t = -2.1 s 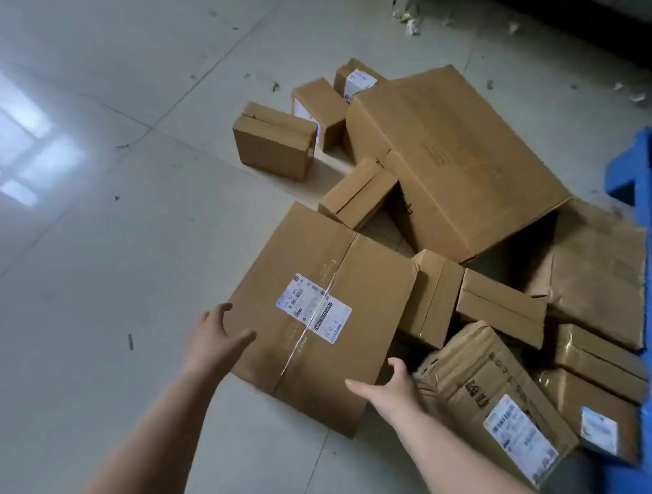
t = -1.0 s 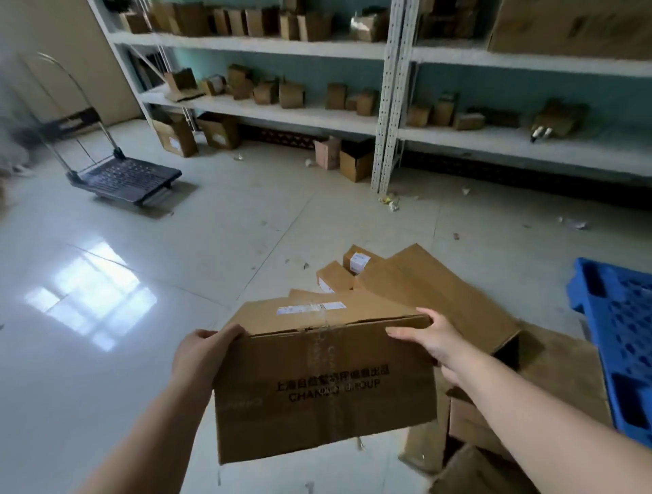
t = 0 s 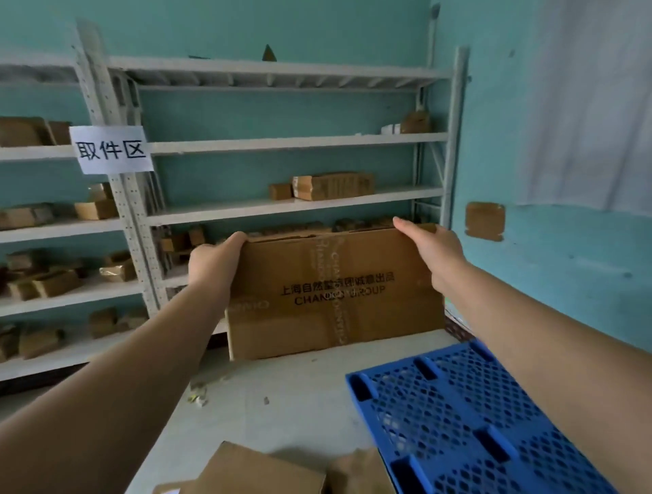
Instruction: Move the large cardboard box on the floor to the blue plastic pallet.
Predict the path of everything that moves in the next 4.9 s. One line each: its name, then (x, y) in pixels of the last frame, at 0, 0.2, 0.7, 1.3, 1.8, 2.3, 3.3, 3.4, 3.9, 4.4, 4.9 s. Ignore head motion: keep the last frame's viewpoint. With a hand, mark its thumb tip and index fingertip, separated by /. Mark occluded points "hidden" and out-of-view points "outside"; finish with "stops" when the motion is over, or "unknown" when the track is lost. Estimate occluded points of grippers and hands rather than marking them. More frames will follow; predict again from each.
medium cardboard box with white shipping label: (334, 293) (386, 288) (533, 352) (578, 434) outside outside outside stops
worn, creased medium cardboard box: (359, 475) (359, 475) (359, 475) (359, 475) (359, 475) (359, 475) (359, 475) (359, 475) outside outside (369, 431)
left hand: (246, 233)/(240, 251) (311, 227)/(307, 239) (448, 266)/(437, 274) (509, 361)/(505, 363) (458, 488)/(455, 481) outside (350, 490)/(341, 472) outside/(338, 493) outside outside (355, 436)/(342, 423)
right hand: (391, 210)/(407, 225) (442, 217)/(455, 233) (608, 290)/(636, 311) (647, 441)/outside outside outside outside/(387, 479) outside outside outside (385, 442)/(401, 440)

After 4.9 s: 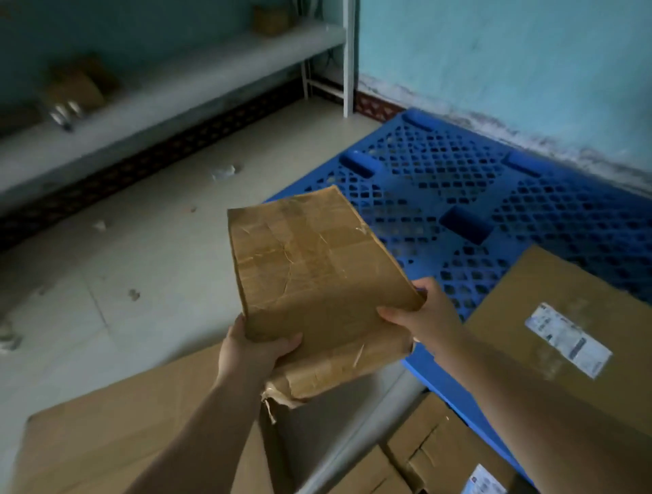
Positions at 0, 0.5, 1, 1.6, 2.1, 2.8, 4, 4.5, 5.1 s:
worn, creased medium cardboard box: (321, 290) hidden hidden hidden hidden hidden outside outside (644, 241)

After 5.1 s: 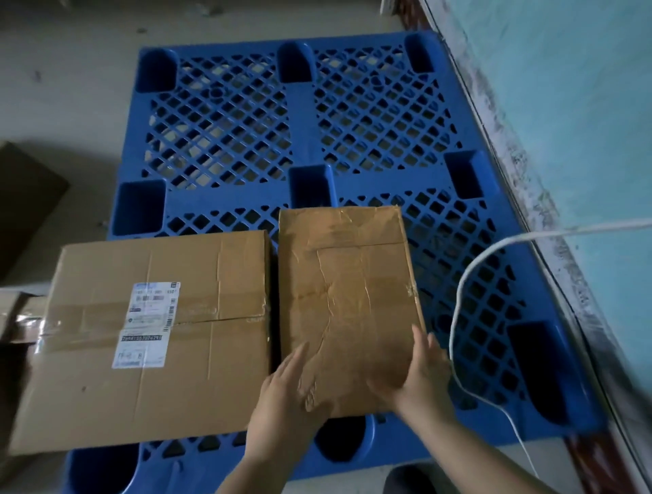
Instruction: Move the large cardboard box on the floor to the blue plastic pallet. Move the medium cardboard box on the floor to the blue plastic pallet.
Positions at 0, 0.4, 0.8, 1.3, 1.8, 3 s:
left hand: (333, 397)/(310, 327) outside unknown

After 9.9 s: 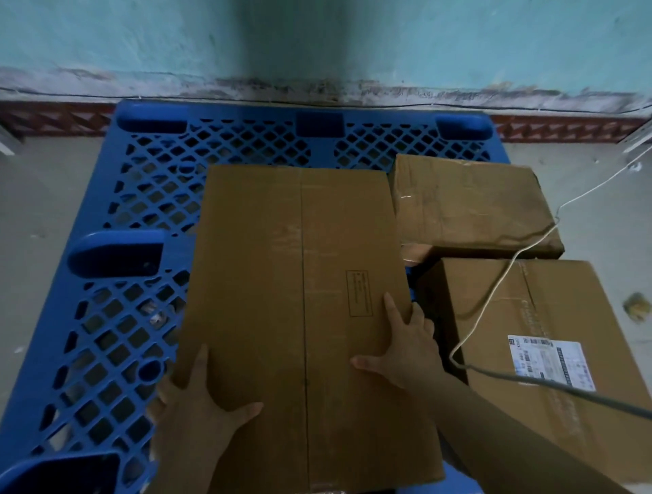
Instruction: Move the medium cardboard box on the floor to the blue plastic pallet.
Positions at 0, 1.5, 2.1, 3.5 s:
medium cardboard box with white shipping label: (540, 362) (540, 362) (536, 376) (460, 341)
worn, creased medium cardboard box: (471, 209) (484, 197) (498, 198) (498, 198)
large cardboard box: (304, 326) (319, 280) (323, 286) (294, 283)
left hand: (266, 399)/(197, 345) (390, 322)/(365, 286) (390, 311)/(364, 281) (395, 291)/(376, 249)
right hand: (348, 358)/(391, 287) (414, 257)/(411, 232) (472, 279)/(500, 261) (403, 264)/(415, 239)

